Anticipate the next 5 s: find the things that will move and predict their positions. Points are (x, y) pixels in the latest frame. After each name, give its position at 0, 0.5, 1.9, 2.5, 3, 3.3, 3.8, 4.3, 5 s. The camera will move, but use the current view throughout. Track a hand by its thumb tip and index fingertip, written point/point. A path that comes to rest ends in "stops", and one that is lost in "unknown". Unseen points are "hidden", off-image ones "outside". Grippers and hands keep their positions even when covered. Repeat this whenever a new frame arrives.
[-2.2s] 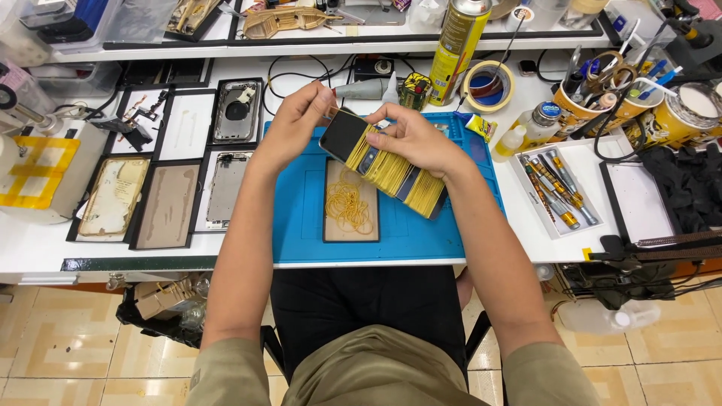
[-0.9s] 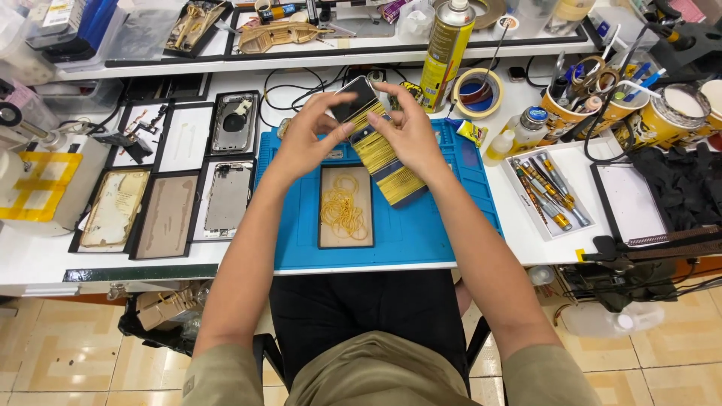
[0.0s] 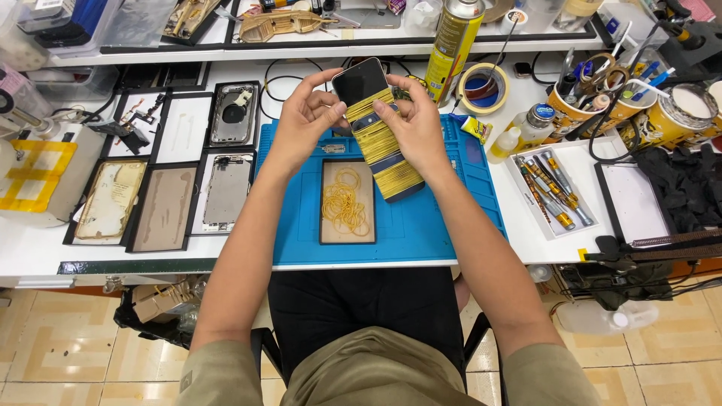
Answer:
smartphone wrapped in yellow rubber bands: (379, 130) (403, 118) (373, 171) (386, 132) (380, 173) (387, 177) (358, 140) (332, 153) (322, 152)
left hand: (345, 106)/(339, 72) (351, 184)/(346, 179) (339, 105)/(338, 92) (316, 84)/(324, 129) (314, 83)/(323, 141) (344, 115)/(353, 134) (333, 87)/(345, 96) (317, 99)/(325, 113) (312, 98)/(318, 113)
right hand: (375, 104)/(385, 81) (413, 82)/(410, 85) (357, 148)/(349, 134) (386, 95)/(388, 89) (365, 149)/(354, 137) (365, 150)/(357, 137) (346, 108)/(360, 88) (340, 21)/outside (344, 21)/(350, 3)

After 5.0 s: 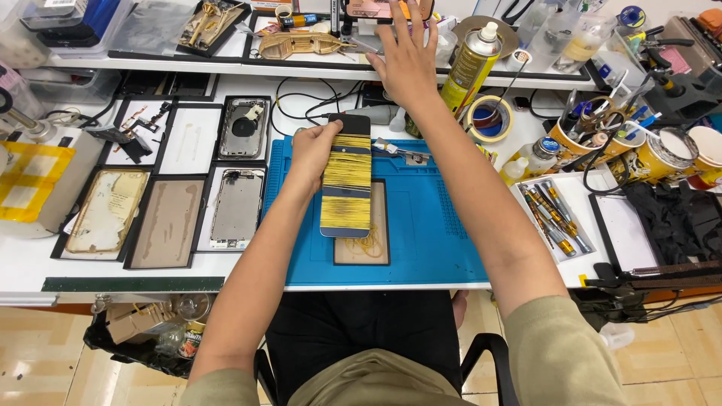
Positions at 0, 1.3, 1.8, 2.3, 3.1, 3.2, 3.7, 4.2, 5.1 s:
smartphone wrapped in yellow rubber bands: (346, 176) (335, 153) (377, 147) (381, 151) (382, 152) (382, 153) (382, 153) (386, 151) (395, 151)
left hand: (341, 123)/(345, 138) (315, 105)/(321, 116) (349, 101)/(359, 106) (351, 105)/(362, 103) (350, 109)/(359, 108) (351, 110)/(359, 108) (352, 110)/(360, 109) (347, 104)/(350, 101) (364, 116)/(362, 113)
right hand: (371, 51)/(378, 35) (418, 118)/(417, 108) (372, 146)/(388, 99) (388, 133)/(399, 98) (392, 131)/(403, 104) (393, 132)/(404, 105) (393, 136)/(405, 108) (398, 136)/(413, 108) (407, 129)/(419, 107)

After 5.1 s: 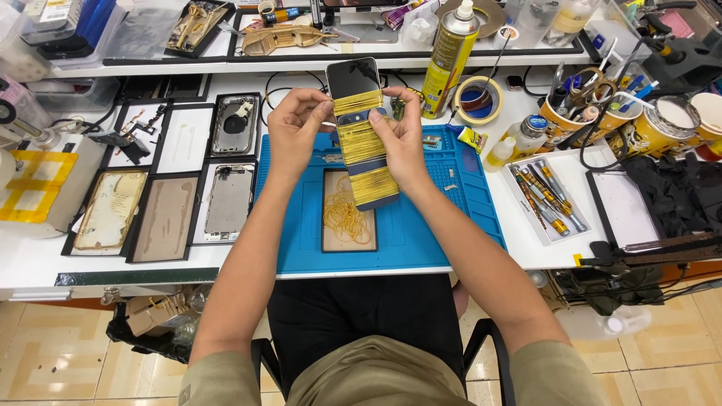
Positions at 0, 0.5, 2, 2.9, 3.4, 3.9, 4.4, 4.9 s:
smartphone wrapped in yellow rubber bands: (363, 134) (372, 135) (380, 130) (366, 179) (368, 184) (382, 147) (388, 138) (373, 196)
yellow rubber band: hidden hidden hidden (337, 126) (341, 118) (345, 111) (340, 119) hidden
left hand: (330, 102)/(328, 99) (359, 209)/(353, 195) (353, 187)/(357, 182) (338, 120)/(337, 104) (345, 126)/(342, 110) (329, 118)/(314, 108) (342, 133)/(331, 122) (346, 114)/(341, 155)
right hand: (373, 112)/(384, 89) (377, 107)/(379, 102) (386, 100)/(379, 101) (349, 157)/(337, 129) (351, 161)/(337, 146) (377, 117)/(369, 105) (388, 104)/(383, 91) (353, 174)/(338, 163)

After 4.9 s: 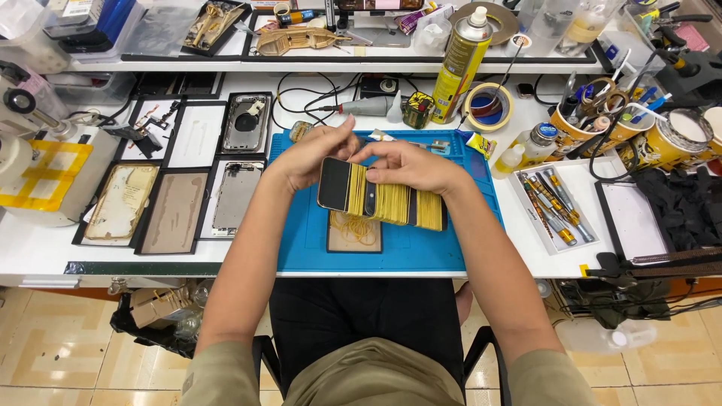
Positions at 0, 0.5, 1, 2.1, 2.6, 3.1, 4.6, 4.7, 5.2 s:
smartphone wrapped in yellow rubber bands: (381, 195) (396, 148) (386, 129) (401, 122) (392, 142) (392, 177) (394, 179) (394, 176) (384, 135)
yellow rubber band: hidden hidden hidden hidden hidden (351, 118) hidden hidden (373, 91)
left hand: (358, 113)/(351, 153) (358, 128)/(362, 119) (354, 113)/(346, 96) (369, 165)/(358, 163) (361, 185)/(364, 182) (351, 124)/(351, 115) (360, 123)/(369, 138) (364, 126)/(371, 134) (343, 99)/(338, 75)
right hand: (363, 172)/(348, 162) (386, 122)/(380, 103) (394, 104)/(404, 80) (411, 92)/(416, 70) (392, 109)/(389, 101) (371, 151)/(354, 119) (375, 148)/(365, 140) (378, 143)/(370, 130) (388, 106)/(396, 85)

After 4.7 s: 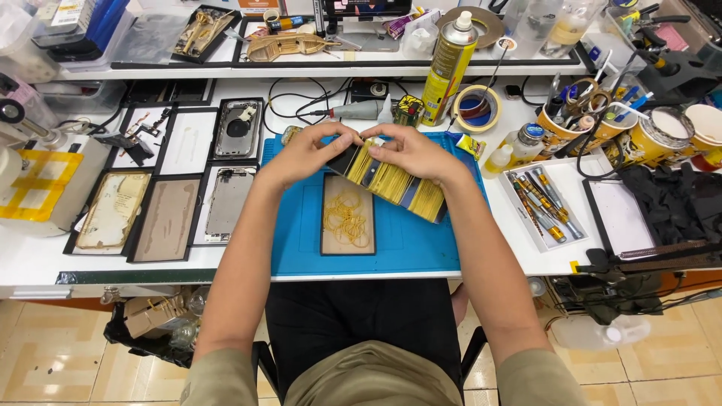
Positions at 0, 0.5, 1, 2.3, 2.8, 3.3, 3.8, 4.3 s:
smartphone wrapped in yellow rubber bands: (386, 180) (375, 140) (371, 141) (363, 155) (327, 154) (324, 142) (308, 134) (296, 139)
left hand: (355, 132)/(362, 139) (333, 105)/(328, 83) (336, 113)/(332, 109) (355, 125)/(354, 124) (326, 111)/(332, 125) (292, 85)/(306, 78) (299, 102)/(281, 90) (276, 106)/(263, 105)
right hand: (369, 148)/(361, 136) (378, 112)/(385, 92) (378, 113)/(390, 93) (365, 116)/(374, 109) (401, 5)/(396, 32) (329, 130)/(330, 120) (323, 177)/(318, 124) (326, 176)/(311, 123)

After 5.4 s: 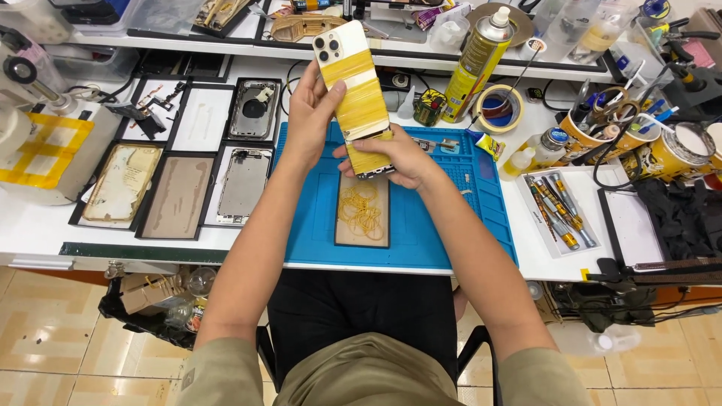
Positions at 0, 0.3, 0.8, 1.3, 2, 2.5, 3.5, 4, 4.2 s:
smartphone wrapped in yellow rubber bands: (354, 99) (353, 93) (363, 114) (407, 139) (401, 181) (406, 185) (416, 171) (418, 169) (409, 194)
yellow rubber band: hidden hidden hidden hidden hidden (383, 133) (362, 134) (390, 141) (373, 175)
left hand: (343, 86)/(332, 55) (371, 94)/(331, 72) (380, 106)/(367, 72) (381, 211)/(373, 197) (377, 132)/(379, 121) (383, 123)/(384, 112) (360, 91)/(340, 137) (374, 126)/(346, 142) (387, 120)/(384, 152)
right hand: (351, 145)/(345, 133) (353, 145)/(354, 116) (353, 145)/(381, 83) (410, 118)/(407, 117) (389, 159)/(380, 117) (397, 165)/(379, 146) (414, 150)/(397, 119) (414, 144)/(397, 116) (399, 175)/(379, 151)

